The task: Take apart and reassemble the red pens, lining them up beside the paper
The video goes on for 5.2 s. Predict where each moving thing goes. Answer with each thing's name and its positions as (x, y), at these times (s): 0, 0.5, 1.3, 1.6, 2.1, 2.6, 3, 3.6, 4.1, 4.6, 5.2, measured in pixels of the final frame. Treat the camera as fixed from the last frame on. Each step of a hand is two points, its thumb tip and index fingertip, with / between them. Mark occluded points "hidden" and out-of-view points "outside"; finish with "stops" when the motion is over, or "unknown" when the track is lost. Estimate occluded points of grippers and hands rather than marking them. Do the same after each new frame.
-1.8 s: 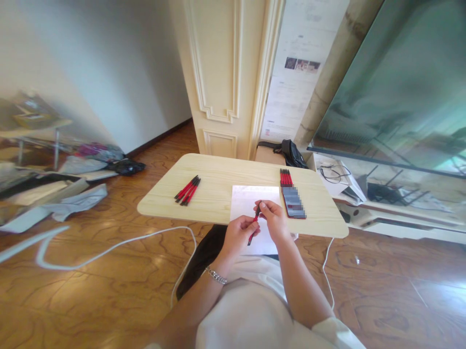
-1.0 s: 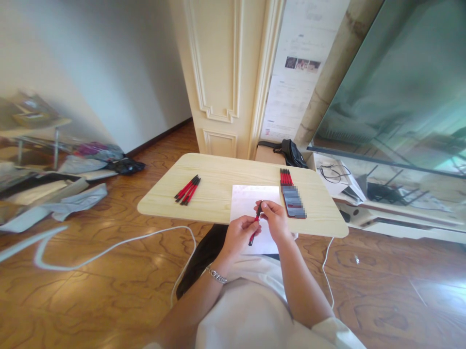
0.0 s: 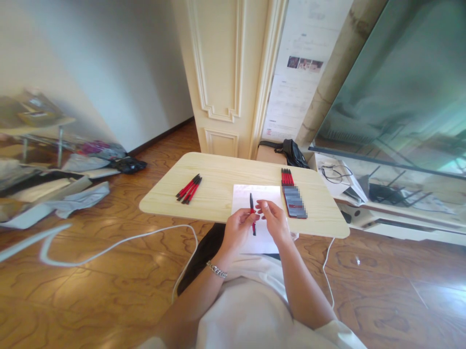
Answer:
red and black pen: (253, 214) (256, 205) (279, 203) (276, 198) (263, 189) (260, 192) (260, 192) (275, 193) (278, 199) (271, 196) (267, 202)
left hand: (257, 216)/(257, 214) (258, 211)/(259, 206) (245, 204)/(247, 200) (247, 208)/(249, 202) (247, 209)/(247, 201) (247, 209)/(247, 201) (247, 209)/(247, 201) (246, 208)/(246, 200) (245, 202)/(246, 199) (268, 211)/(271, 207) (264, 198)/(266, 201)
right hand: (264, 205)/(258, 204) (274, 202)/(269, 203) (297, 185)/(286, 194) (291, 178)/(280, 185) (268, 181)/(261, 188) (253, 192)/(252, 194) (254, 193)/(253, 195) (274, 181)/(269, 186) (294, 183)/(281, 195) (286, 189)/(283, 189) (272, 208)/(270, 204)

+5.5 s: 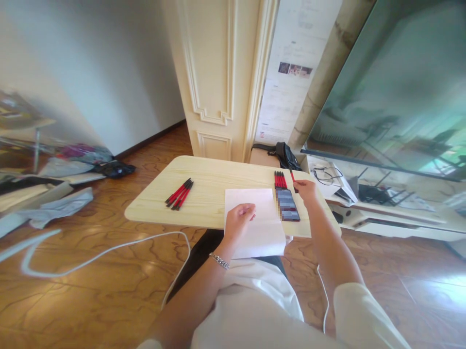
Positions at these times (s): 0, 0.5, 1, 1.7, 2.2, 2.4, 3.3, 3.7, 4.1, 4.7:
red and black pen: hidden hidden hidden hidden (180, 193) (181, 193) (245, 208) (248, 209) (248, 213) (247, 214)
left hand: (256, 208)/(255, 207) (249, 211)/(248, 209) (248, 213)/(248, 210) (202, 199)/(203, 198) (185, 201)/(181, 203) (185, 201)/(181, 203) (245, 215)/(240, 217) (252, 216)/(244, 218) (236, 213)/(235, 217) (234, 214)/(233, 219)
right hand: (292, 185)/(292, 184) (290, 186)/(292, 186) (288, 184)/(289, 184) (288, 181)/(288, 182) (261, 204)/(260, 206) (256, 209)/(255, 209) (254, 215)/(252, 211) (258, 215)/(252, 213) (263, 212)/(258, 209) (244, 201)/(252, 204)

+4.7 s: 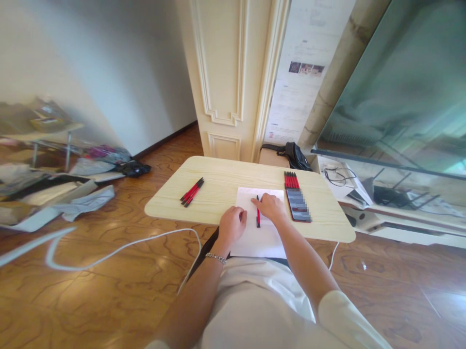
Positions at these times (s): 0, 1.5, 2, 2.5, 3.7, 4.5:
red and black pen: (258, 212) (259, 224) (261, 226) (260, 229) stops
left hand: (246, 212)/(245, 216) (262, 214)/(264, 225) (262, 216)/(266, 226) (266, 218)/(267, 222) (266, 219)/(266, 223) (265, 220)/(268, 226)
right hand: (255, 200)/(263, 202) (265, 199)/(256, 202) (266, 202)/(259, 203) stops

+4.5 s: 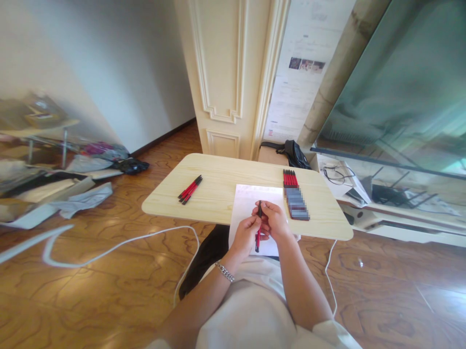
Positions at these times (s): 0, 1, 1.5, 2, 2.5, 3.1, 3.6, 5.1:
red and black pen: (258, 230) (251, 238) (246, 235) (247, 235) (250, 238) (249, 237) (253, 240) (257, 237)
black pen grip tip: hidden (265, 194) (249, 202) stops
thin ink refill: hidden (255, 211) (252, 211) (248, 212) (252, 209) (251, 209) (262, 203) (260, 205)
small pen spring: hidden hidden hidden hidden (257, 193) (255, 200) stops
left hand: (262, 218)/(266, 225) (257, 219)/(259, 219) (249, 215)/(251, 215) (250, 215)/(253, 215) (255, 218)/(257, 218) (253, 217)/(255, 217) (259, 220)/(262, 220) (262, 218)/(261, 215)
right hand: (264, 203)/(257, 205) (262, 185)/(260, 190) (248, 199)/(250, 198) (253, 199)/(251, 206) (257, 197)/(258, 203) (257, 200)/(259, 206) (262, 199)/(261, 204) (261, 222)/(255, 225)

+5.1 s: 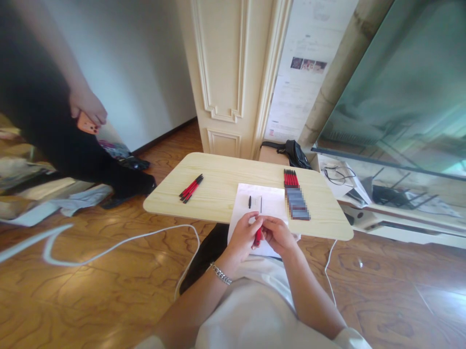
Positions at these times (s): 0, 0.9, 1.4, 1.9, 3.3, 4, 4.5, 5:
red and black pen: (258, 236) (256, 234) (257, 229) (274, 204) (273, 206) (258, 214) stops
left hand: (263, 217)/(262, 214) (259, 215)/(259, 217) (259, 210)/(257, 207) (249, 215)/(251, 211) (268, 231)/(269, 230) (260, 216)/(262, 214) stops
right hand: (262, 221)/(256, 224) (266, 200)/(266, 202) (258, 228)/(259, 229) (275, 206)/(274, 206) (269, 198)/(274, 200) (263, 212)/(258, 211) (267, 204)/(264, 202) (266, 204)/(264, 202)

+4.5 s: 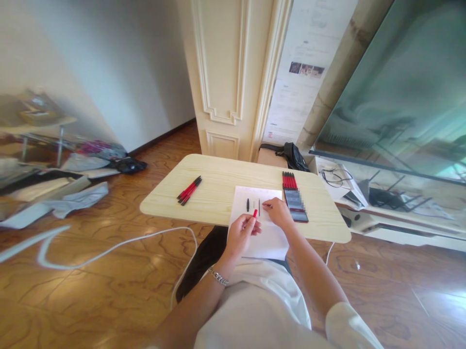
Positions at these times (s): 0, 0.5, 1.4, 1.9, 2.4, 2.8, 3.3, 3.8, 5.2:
right hand: (266, 206)/(263, 204) (265, 207)/(263, 205) (260, 202)/(264, 206) (263, 197)/(262, 198) (269, 193)/(269, 191) (265, 202)/(263, 200) (260, 212)/(260, 212) (256, 202)/(258, 204) (263, 194)/(261, 194)

